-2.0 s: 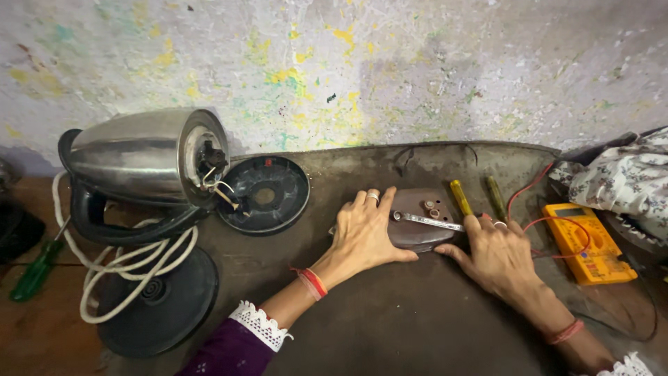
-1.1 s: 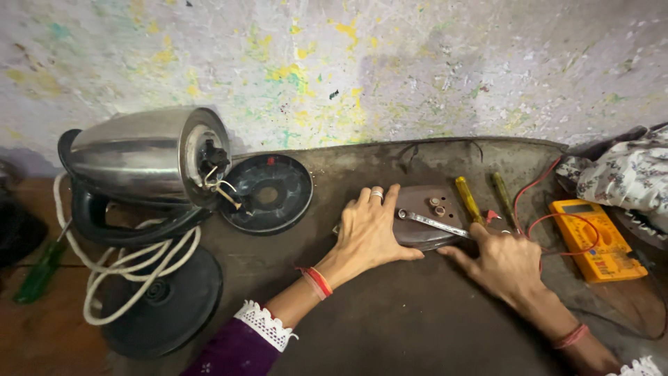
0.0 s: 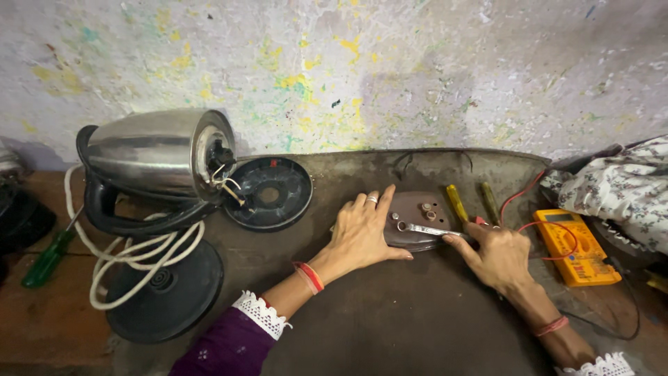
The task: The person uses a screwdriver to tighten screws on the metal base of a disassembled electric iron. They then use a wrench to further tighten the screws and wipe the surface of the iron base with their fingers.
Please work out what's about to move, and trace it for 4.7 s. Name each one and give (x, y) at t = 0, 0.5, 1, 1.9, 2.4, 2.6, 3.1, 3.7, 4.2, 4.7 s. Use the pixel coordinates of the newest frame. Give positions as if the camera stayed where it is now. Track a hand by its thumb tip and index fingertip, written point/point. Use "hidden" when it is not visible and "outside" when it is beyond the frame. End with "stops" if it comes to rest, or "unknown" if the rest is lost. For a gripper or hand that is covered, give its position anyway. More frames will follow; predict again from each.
right hand: (447, 238)/(468, 239) (446, 238)/(465, 238) (450, 231)/(473, 233) (447, 229)/(471, 231) (444, 233)/(467, 231) (447, 234)/(464, 229) (439, 244)/(466, 237) (432, 251)/(464, 240) (430, 249)/(464, 253) (438, 244)/(460, 244)

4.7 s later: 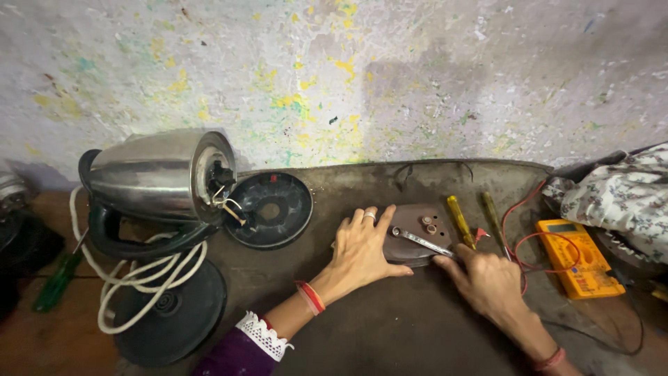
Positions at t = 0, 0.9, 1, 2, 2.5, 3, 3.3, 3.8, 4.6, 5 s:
silver ring wrench: (435, 248) (432, 234) (433, 231) (436, 225) (437, 228) (437, 240) (436, 238) (441, 236) (472, 211) (480, 211)
left hand: (409, 274)/(390, 205) (408, 276)/(387, 202) (408, 276)/(387, 202) (408, 273)/(387, 205) (407, 274)/(391, 207) (407, 272)/(391, 205) (406, 272)/(391, 206) (408, 274)/(390, 204) (392, 277)/(380, 194) (383, 274)/(379, 192)
right hand: (437, 262)/(459, 261) (444, 234)/(466, 240) (444, 231)/(469, 236) (434, 266)/(453, 210) (433, 266)/(457, 224) (434, 266)/(465, 249) (432, 266)/(462, 244) (442, 243)/(465, 243) (443, 250)/(461, 200) (434, 262)/(442, 200)

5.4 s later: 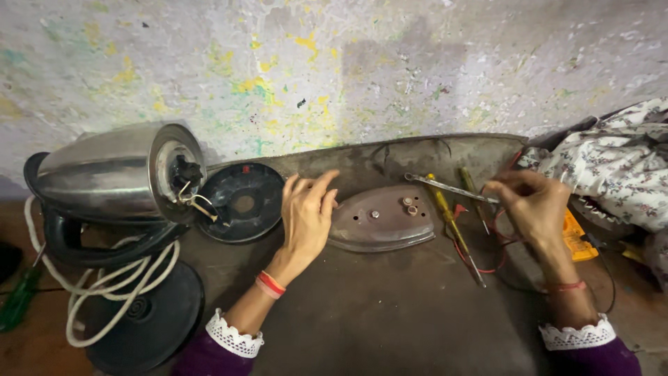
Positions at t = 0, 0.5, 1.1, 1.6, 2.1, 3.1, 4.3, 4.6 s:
bright yellow-handled screwdriver: (451, 221) (451, 221) (449, 196) (459, 213) stops
left hand: (338, 193)/(336, 170) (367, 224)/(350, 187) (373, 248)/(352, 187) (372, 251)/(350, 190) (373, 249)/(351, 189) (372, 253)/(346, 179) (365, 248)/(336, 171) (369, 253)/(336, 173)
right hand: (492, 189)/(496, 182) (462, 239)/(467, 226) (443, 186)/(437, 171) (390, 228)/(383, 186) (363, 256)/(379, 182) (367, 238)/(385, 170) (344, 252)/(362, 178) (350, 239)/(365, 185)

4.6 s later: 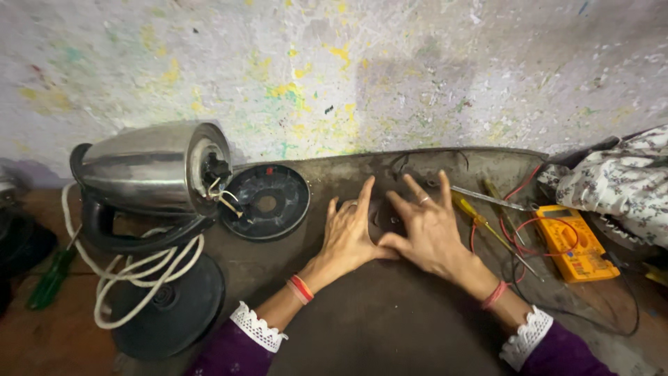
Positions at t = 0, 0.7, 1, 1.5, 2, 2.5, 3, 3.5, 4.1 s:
left hand: (393, 258)/(366, 177) (397, 257)/(370, 177) (396, 257)/(367, 176) (387, 246)/(369, 172) (393, 255)/(368, 173) (391, 250)/(366, 171) (390, 243)/(367, 168) (389, 257)/(365, 175) (377, 236)/(361, 167)
right hand: (377, 242)/(394, 191) (379, 244)/(392, 199) (385, 234)/(400, 199) (366, 261)/(376, 225) (366, 264)/(376, 219) (370, 251)/(380, 214) (357, 262)/(372, 223) (383, 228)/(398, 197) (346, 266)/(362, 216)

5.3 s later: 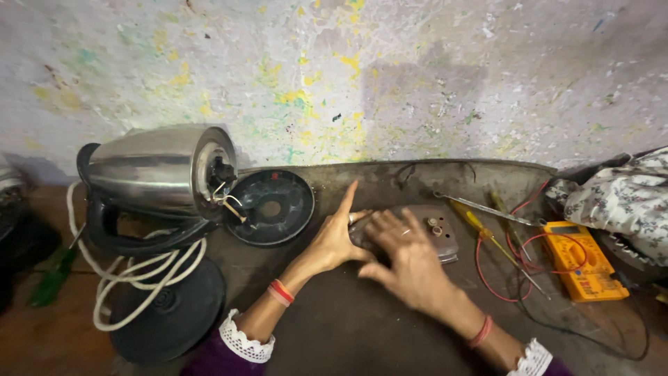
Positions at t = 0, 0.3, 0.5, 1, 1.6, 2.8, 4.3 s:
left hand: (373, 261)/(352, 177) (376, 261)/(352, 178) (373, 259)/(352, 179) (375, 258)/(351, 181) (374, 260)/(358, 180) (367, 261)/(372, 198) (367, 260)/(364, 188)
right hand: (359, 273)/(372, 226) (374, 246)/(388, 202) (355, 280)/(360, 229) (366, 251)/(375, 213) (357, 280)/(364, 232) (364, 272)/(362, 236) (359, 280)/(358, 236)

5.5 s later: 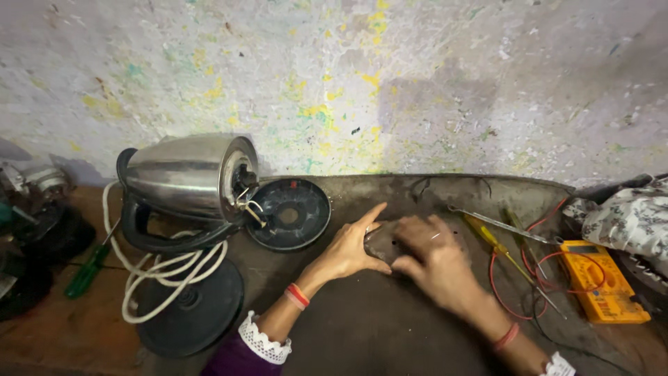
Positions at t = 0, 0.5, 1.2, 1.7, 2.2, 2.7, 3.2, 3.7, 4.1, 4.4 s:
right hand: (397, 263)/(399, 232) (373, 290)/(379, 244) (402, 248)/(423, 219) (401, 246)/(434, 216) (400, 245)/(427, 216) (389, 250)/(420, 217) (387, 256)/(414, 220) (383, 265)/(408, 225) (401, 245)/(442, 218) (378, 265)/(400, 225)

